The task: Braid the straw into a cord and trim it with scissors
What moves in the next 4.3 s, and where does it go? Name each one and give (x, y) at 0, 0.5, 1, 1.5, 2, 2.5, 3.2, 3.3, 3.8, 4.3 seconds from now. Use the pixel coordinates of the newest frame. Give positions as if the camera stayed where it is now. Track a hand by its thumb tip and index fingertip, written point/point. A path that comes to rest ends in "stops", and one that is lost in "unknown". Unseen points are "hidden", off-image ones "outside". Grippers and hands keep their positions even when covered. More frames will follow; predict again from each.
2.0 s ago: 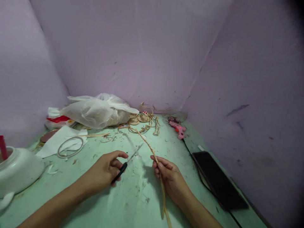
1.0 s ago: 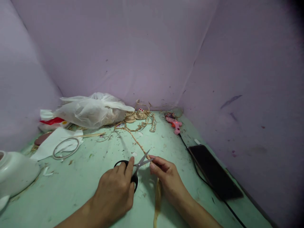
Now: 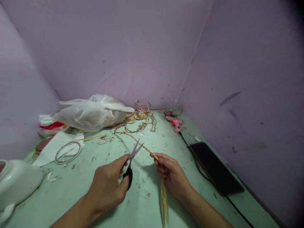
black-handled scissors: (131, 160) (131, 163) (135, 172) (136, 172) (137, 172) (128, 161) (119, 159) (119, 159) (115, 154) (117, 154)
braided straw cord: (148, 151) (146, 157) (143, 160) (143, 161) (141, 162) (144, 162) (133, 179) (133, 181) (131, 178) (131, 175)
left hand: (124, 174)/(130, 156) (126, 175)/(130, 159) (129, 185)/(133, 165) (130, 185)/(135, 165) (127, 187)/(134, 166) (124, 175)/(130, 168) (129, 163)/(122, 153) (130, 164)/(122, 155) (124, 158)/(117, 150) (124, 158)/(119, 151)
right hand: (157, 159)/(153, 158) (154, 160)/(148, 167) (149, 175)/(150, 170) (148, 176)/(148, 171) (146, 177)/(146, 177) (148, 173)/(148, 169) (138, 199)/(137, 193) (138, 202)/(138, 197) (137, 202)/(136, 194) (136, 193)/(134, 190)

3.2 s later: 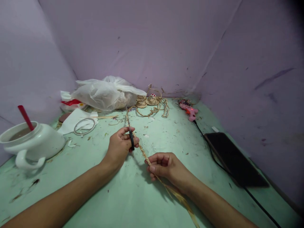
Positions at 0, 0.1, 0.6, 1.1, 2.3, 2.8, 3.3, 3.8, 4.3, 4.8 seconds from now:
black-handled scissors: (131, 134) (130, 134) (126, 130) (128, 130) (146, 152) (145, 151) (138, 145) (131, 138) (134, 138) (137, 142)
braided straw cord: (143, 153) (143, 154) (141, 152) (141, 150) (150, 139) (150, 141) (152, 144) (145, 149) (144, 151) (149, 142)
left hand: (140, 138)/(133, 130) (141, 140)/(133, 131) (135, 134)/(129, 127) (135, 134)/(130, 128) (140, 163)/(144, 146) (137, 162)/(143, 146) (137, 153)/(142, 148) (140, 142)/(136, 136) (143, 146)/(138, 136) (142, 150)/(140, 143)
right hand: (149, 169)/(147, 165) (148, 171)/(147, 168) (147, 171)/(145, 166) (146, 163)/(143, 162) (154, 152)/(153, 151) (155, 153)/(152, 154) (155, 153)/(153, 150) (150, 164)/(148, 158) (144, 164)/(143, 165) (152, 154)/(149, 149)

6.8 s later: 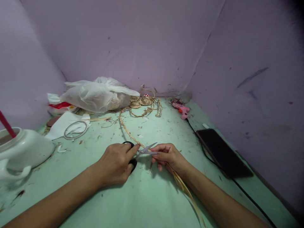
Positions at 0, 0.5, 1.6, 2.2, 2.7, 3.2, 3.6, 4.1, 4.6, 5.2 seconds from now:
black-handled scissors: (139, 153) (136, 152) (139, 154) (136, 146) (140, 152) (139, 152) (138, 152) (135, 148) (139, 155) (138, 153)
braided straw cord: (142, 145) (141, 144) (144, 144) (148, 143) (149, 140) (149, 138) (150, 140) (148, 143) (151, 140) (150, 140)
left hand: (128, 162)/(139, 147) (127, 159)/(139, 148) (128, 163)/(138, 147) (128, 156)/(135, 142) (131, 161)/(138, 145) (129, 161)/(137, 145) (128, 161)/(138, 148) (134, 157)/(137, 146) (131, 167)/(135, 148) (126, 166)/(136, 157)
right hand: (152, 156)/(149, 153) (151, 154)/(150, 152) (151, 154)/(150, 150) (151, 150)/(150, 151) (153, 150)/(154, 148) (156, 149)/(155, 150) (157, 148)/(155, 148) (151, 151)/(151, 151) (157, 149)/(157, 151) (157, 149)/(157, 151)

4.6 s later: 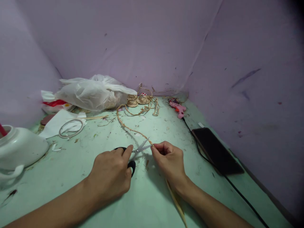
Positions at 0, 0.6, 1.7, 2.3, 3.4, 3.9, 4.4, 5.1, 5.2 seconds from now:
black-handled scissors: (135, 153) (134, 152) (121, 133) (127, 152) (132, 154) (121, 139) (124, 143) (134, 157) (134, 156)
braided straw cord: (147, 139) (146, 139) (130, 156) (139, 141) (136, 144) (139, 142) (141, 145) (142, 143) (142, 143)
left hand: (127, 166)/(131, 147) (122, 165)/(132, 155) (129, 142)/(124, 134) (122, 162)/(127, 150) (122, 164)/(132, 148) (119, 149)/(123, 140) (119, 155)/(124, 143) (123, 166)/(132, 150) (122, 165)/(133, 149)
right hand: (153, 147)/(152, 150) (153, 147)/(152, 150) (131, 170)/(131, 174) (144, 151)/(143, 147) (143, 154)/(140, 153) (146, 149)/(143, 148) (146, 158)/(143, 150) (145, 162)/(142, 150) (144, 162)/(141, 150)

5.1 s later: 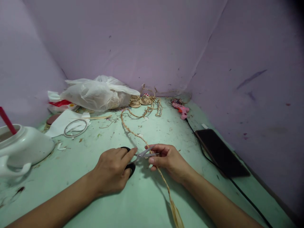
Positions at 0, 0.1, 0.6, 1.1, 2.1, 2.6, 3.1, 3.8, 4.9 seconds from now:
black-handled scissors: (137, 157) (137, 156) (133, 150) (117, 139) (122, 136) (125, 133) (124, 132) (138, 153) (124, 134)
braided straw cord: (146, 143) (146, 143) (148, 145) (143, 147) (132, 167) (134, 155) (145, 142) stops
left hand: (127, 166)/(136, 150) (126, 165)/(136, 149) (123, 160)/(135, 150) (124, 143)/(121, 135) (131, 140)/(125, 134) (135, 140)/(130, 132) (131, 139)/(129, 134) (133, 165)/(137, 147) (125, 145)/(128, 137)
right hand: (149, 162)/(146, 150) (148, 162)/(145, 150) (148, 160)/(146, 149) (150, 163)/(144, 150) (148, 196)/(130, 187) (136, 167)/(134, 163) (148, 150)/(146, 148) (148, 154)/(148, 148) (149, 152)/(149, 148)

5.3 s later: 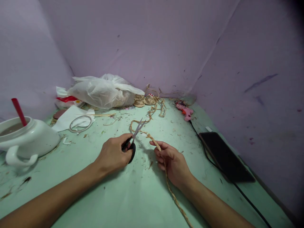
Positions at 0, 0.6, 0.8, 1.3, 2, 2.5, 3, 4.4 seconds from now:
black-handled scissors: (133, 139) (138, 149) (138, 150) (138, 151) (134, 142) (139, 148) (140, 151) (140, 150)
braided straw cord: (154, 142) (154, 140) (154, 142) (153, 144) (153, 145) (154, 142) (152, 148) (151, 147)
left hand: (131, 149)/(135, 141) (129, 159)/(136, 144) (130, 160)/(137, 145) (126, 161)/(136, 147) (124, 152)/(134, 149) (132, 158)/(140, 142) (132, 161)/(140, 143) (134, 161)/(140, 143)
right hand: (159, 150)/(152, 143) (155, 147)/(155, 146) (154, 148)/(155, 147) (154, 149)/(158, 152) (154, 151)/(153, 145) (156, 146)/(156, 147) (154, 152)/(152, 149) (153, 152)/(152, 148)

